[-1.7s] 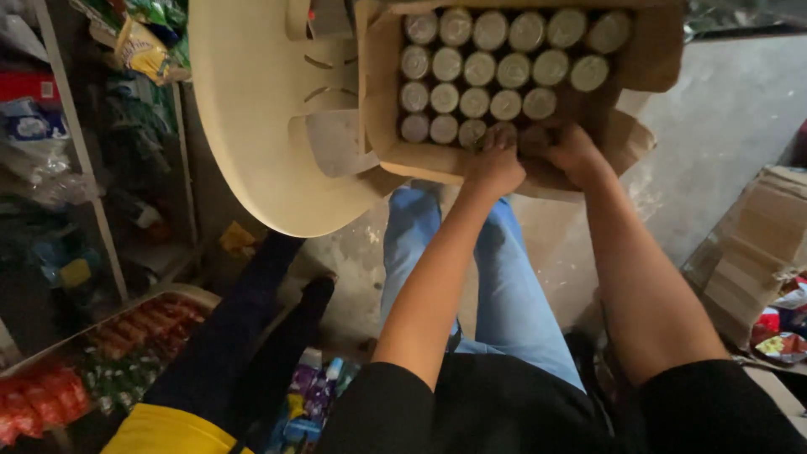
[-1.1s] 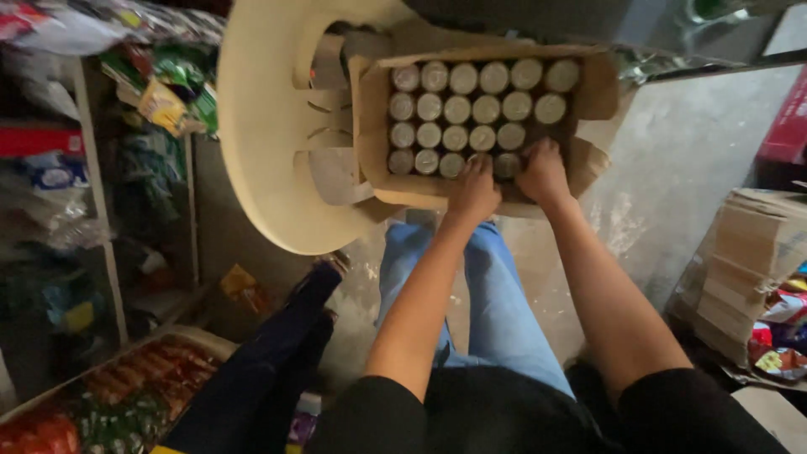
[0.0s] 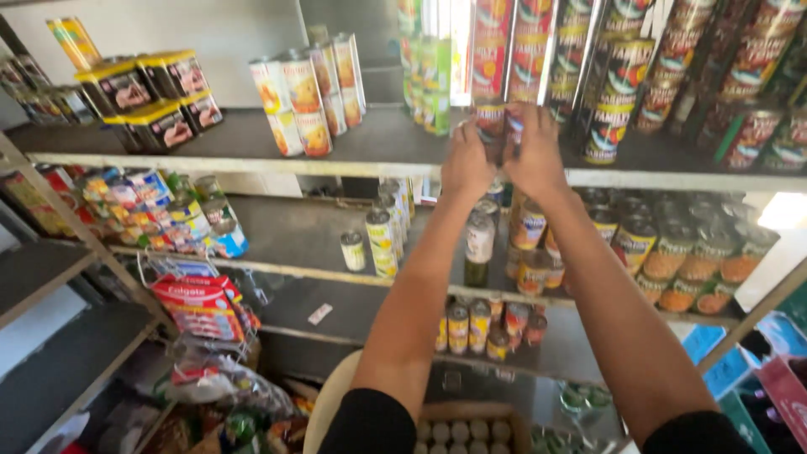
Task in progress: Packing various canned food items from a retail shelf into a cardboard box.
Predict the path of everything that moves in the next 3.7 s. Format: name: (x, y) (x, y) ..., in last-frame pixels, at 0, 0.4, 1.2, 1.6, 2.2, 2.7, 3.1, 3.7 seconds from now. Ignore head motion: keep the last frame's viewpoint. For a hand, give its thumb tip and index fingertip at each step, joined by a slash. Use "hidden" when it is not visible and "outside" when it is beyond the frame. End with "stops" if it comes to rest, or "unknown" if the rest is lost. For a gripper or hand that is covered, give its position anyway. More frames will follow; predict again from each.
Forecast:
red Family's sardine can: (489, 129) (492, 123) (509, 279) outside outside outside stops
left hand: (492, 146)/(479, 107) (505, 152)/(483, 108) (521, 300)/(491, 239) outside/(499, 445) outside outside outside (481, 352)/(475, 327)
right hand: (511, 143)/(514, 107) (506, 150)/(513, 121) (523, 273)/(515, 250) outside/(504, 435) (490, 453)/(483, 443) outside outside (488, 353)/(479, 337)

